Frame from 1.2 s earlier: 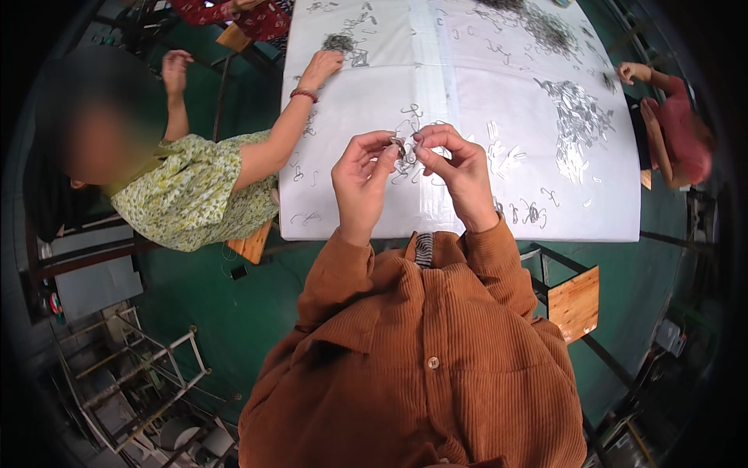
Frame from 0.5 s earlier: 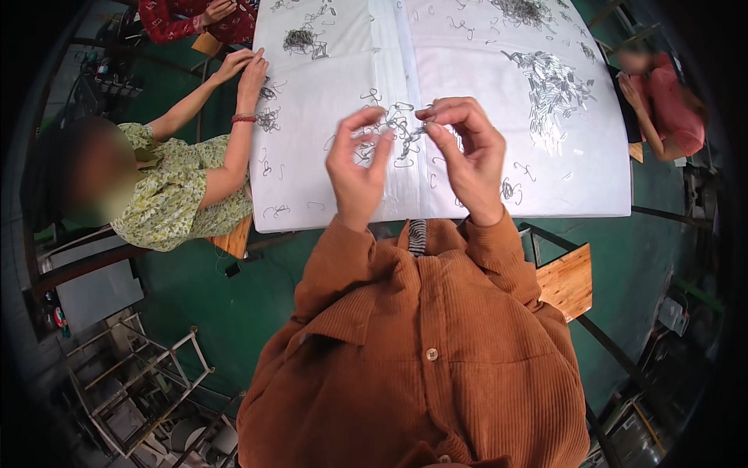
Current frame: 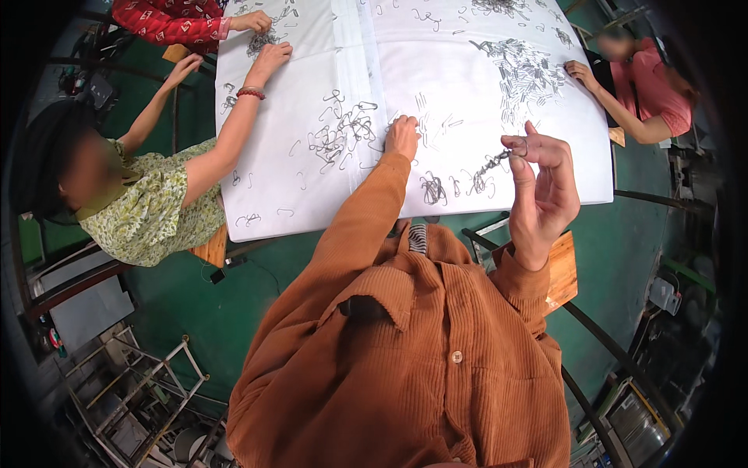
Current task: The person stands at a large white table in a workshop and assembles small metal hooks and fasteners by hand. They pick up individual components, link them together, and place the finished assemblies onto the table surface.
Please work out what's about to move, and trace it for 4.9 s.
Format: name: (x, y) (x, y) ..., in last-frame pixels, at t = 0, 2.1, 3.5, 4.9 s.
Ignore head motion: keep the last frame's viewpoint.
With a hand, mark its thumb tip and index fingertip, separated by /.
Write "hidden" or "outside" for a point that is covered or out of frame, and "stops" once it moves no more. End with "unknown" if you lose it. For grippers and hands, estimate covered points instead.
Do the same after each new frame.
chain of linked metal hooks and clips: (496, 163) (169, 158) (212, 121) (354, 307)
wooden stool with metal legs: (560, 269) (547, 274) (459, 293) hidden
left hand: (412, 131)/(414, 129) (88, 176)/(88, 149) (98, 91)/(113, 66) (314, 342)/(298, 332)
right hand: (508, 153)/(515, 153) (516, 268)/(507, 261) (406, 292)/(402, 293) (468, 233)/(469, 228)

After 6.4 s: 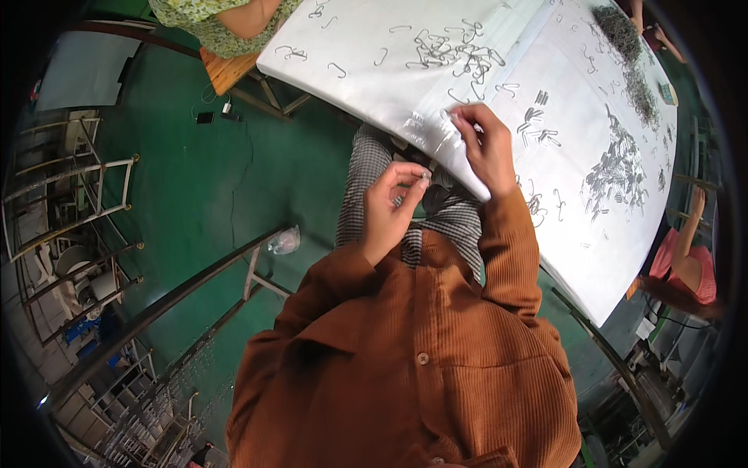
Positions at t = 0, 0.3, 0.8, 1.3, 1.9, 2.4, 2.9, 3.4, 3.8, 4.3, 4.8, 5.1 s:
chain of linked metal hooks and clips: (425, 178) (429, 177) (447, 179) (447, 179) (446, 179) (417, 169) (381, 121) (295, 108) (283, 94) (230, 99) (243, 83) (256, 84)
wooden stool with metal legs: hidden hidden hidden hidden hidden hidden (458, 233) (416, 292) (419, 294) (430, 296) (464, 290) (462, 288)
bent wire hook: (448, 115) (445, 174) hidden hidden hidden hidden hidden hidden hidden hidden hidden hidden
small flat metal clip: hidden hidden hidden hidden (445, 153) (416, 156) hidden hidden hidden hidden hidden hidden
left hand: (422, 182)/(421, 173) (425, 176)/(423, 168) (430, 166)/(430, 157) (511, 90)/(508, 83) (443, 150)/(446, 140) (413, 157)/(414, 146) (366, 129)/(371, 122) (263, 82)/(272, 75) (227, 59)/(236, 51) (180, 73)/(186, 64) (183, 60)/(189, 52) (191, 52)/(200, 44)
right hand: (456, 122)/(455, 114) (447, 184)/(450, 180) (450, 188)/(457, 185) (458, 207)/(462, 204) (452, 188)/(457, 185) (427, 175)/(432, 171) (392, 161)/(398, 146) (374, 322)/(372, 328) (378, 293)/(369, 283) (401, 298)/(397, 291) (443, 295)/(439, 291) (438, 295)/(432, 290)

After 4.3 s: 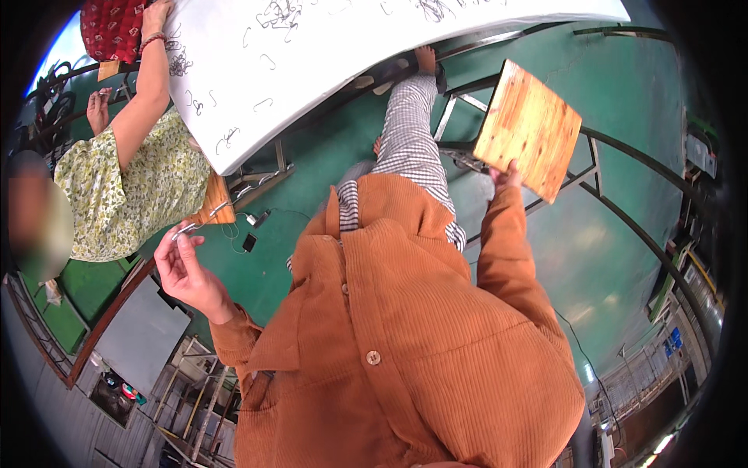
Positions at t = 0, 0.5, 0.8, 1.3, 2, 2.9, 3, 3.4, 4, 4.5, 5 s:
chain of linked metal hooks and clips: (234, 199) (226, 180) (234, 167) (235, 188) (248, 153) (238, 185) (242, 182) (236, 143) (226, 113) (310, 78) (300, 66)
wooden stool with metal legs: (528, 131) (541, 97) (539, 96) (542, 112) (540, 109) (537, 130) (531, 142) (526, 148) outside (423, 80) (415, 70)
left hand: (180, 238)/(175, 229) (170, 230)/(165, 222) (166, 219)/(163, 208) (158, 231)/(154, 220) (166, 186)/(162, 178) (164, 220)/(161, 209) (169, 214)/(165, 204) (170, 188)/(167, 175) (199, 168)/(188, 173) (325, 122)/(310, 103) (321, 103)/(309, 84)
right hand: (514, 159)/(506, 158) (534, 120)/(528, 121) (531, 124)/(524, 126) (531, 133)/(524, 135) (529, 135)/(522, 135) (518, 160)/(510, 160) (507, 173)/(499, 173) (495, 185)/(486, 200) (396, 64)/(400, 62) (470, 103)/(472, 100) (473, 110)/(472, 108)

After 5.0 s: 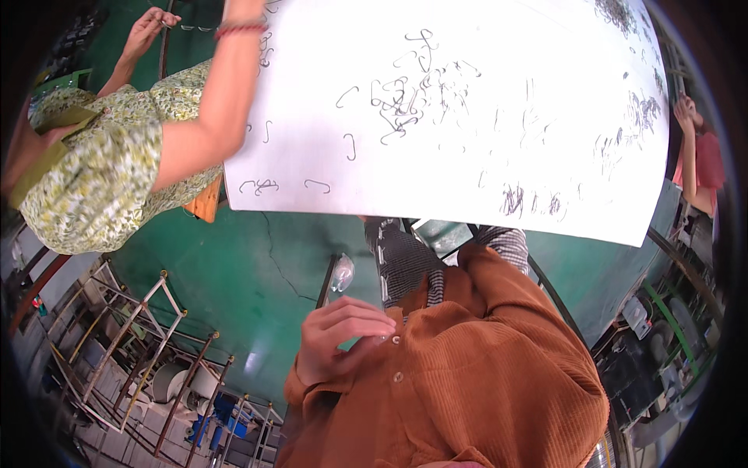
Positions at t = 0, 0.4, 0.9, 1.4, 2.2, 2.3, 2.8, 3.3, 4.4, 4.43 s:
chain of linked metal hooks and clips: (383, 276) (386, 265) (430, 299) (447, 267) (454, 243) (449, 239) (455, 241) (469, 240) (454, 260) (454, 260)
wooden stool with metal legs: (444, 238) (438, 236) (464, 287) hidden hidden hidden hidden hidden hidden hidden
bent wire hook: hidden hidden hidden (447, 73) (471, 189) (476, 230) (454, 229) hidden hidden hidden
left hand: (384, 332)/(388, 328) (393, 327)/(391, 326) (424, 318)/(427, 319) (437, 279)/(436, 274) (451, 248)/(451, 239) (449, 243)/(447, 232) (450, 245)/(444, 229) (480, 136)/(486, 127) (447, 257)/(441, 240) (447, 259)/(441, 244)
right hand: (459, 241)/(459, 237) (463, 253)/(461, 248) (481, 243)/(473, 238) (449, 86)/(440, 78) (461, 178)/(460, 175) (469, 219)/(468, 218) (457, 231)/(455, 226) (472, 244)/(475, 239) (464, 259)/(467, 258) (463, 260)/(466, 259)

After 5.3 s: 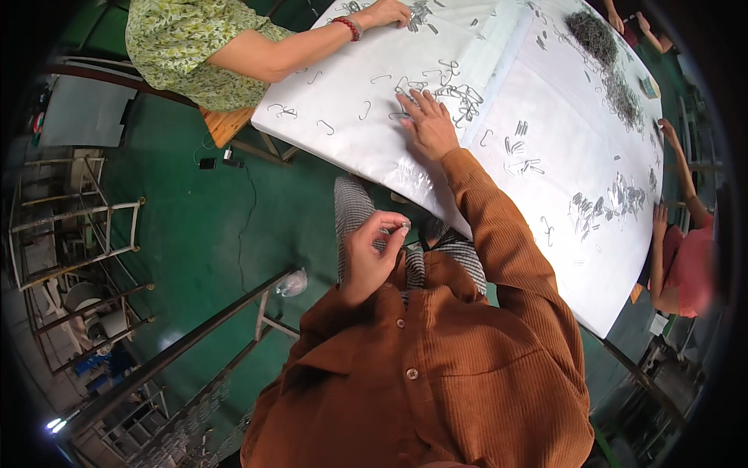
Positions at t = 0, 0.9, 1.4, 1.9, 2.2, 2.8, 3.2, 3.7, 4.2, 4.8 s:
chain of linked metal hooks and clips: (406, 227) (392, 220) (397, 213) (389, 212) (399, 214) (405, 210) (407, 216) (408, 224) (410, 231) (400, 229)
bent wire hook: hidden hidden hidden (434, 138) (408, 200) hidden hidden hidden hidden hidden
left hand: (401, 229)/(401, 221) (387, 224)/(388, 215) (391, 220)/(390, 211) (388, 216)/(387, 206) (396, 219)/(390, 203) (392, 214)/(394, 192) (478, 151)/(488, 147) (475, 154)/(480, 149) (404, 226)/(403, 212) (393, 231)/(393, 219)
right hand: (410, 123)/(406, 107) (456, 125)/(442, 117) (434, 132)/(436, 128) (434, 129)/(432, 131) (412, 202)/(414, 206) (413, 217)/(417, 214) (424, 233)/(430, 231) (427, 235)/(432, 232) (416, 237)/(420, 234) (408, 237)/(411, 234)

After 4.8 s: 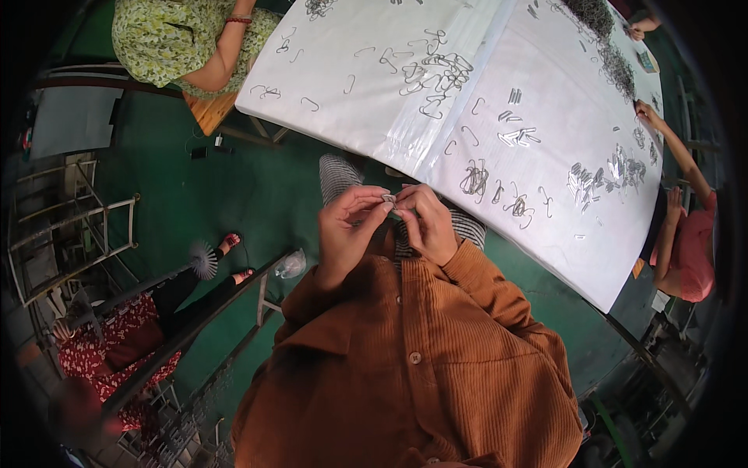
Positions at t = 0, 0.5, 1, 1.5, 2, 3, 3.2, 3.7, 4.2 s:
chain of linked metal hooks and clips: (392, 204) (386, 197) (369, 197) (370, 191) (389, 190) (440, 181) (419, 184) (394, 205) (393, 211)
small flat metal clip: hidden hidden hidden hidden hidden hidden (427, 147) (392, 190) hidden
left hand: (384, 206)/(383, 194) (381, 213)/(382, 206) (359, 207)/(356, 198) (361, 195)/(359, 185) (387, 195)/(382, 181) (472, 119)/(474, 111) (428, 148)/(428, 138) (389, 195)/(388, 181) (378, 215)/(378, 207)
right hand: (400, 211)/(403, 208) (436, 81)/(435, 78) (423, 46)/(425, 40) (396, 190)/(395, 187) (398, 194)/(401, 192) (446, 191)/(448, 189) (429, 195)/(430, 193) (405, 208)/(406, 204) (414, 185)/(414, 172)

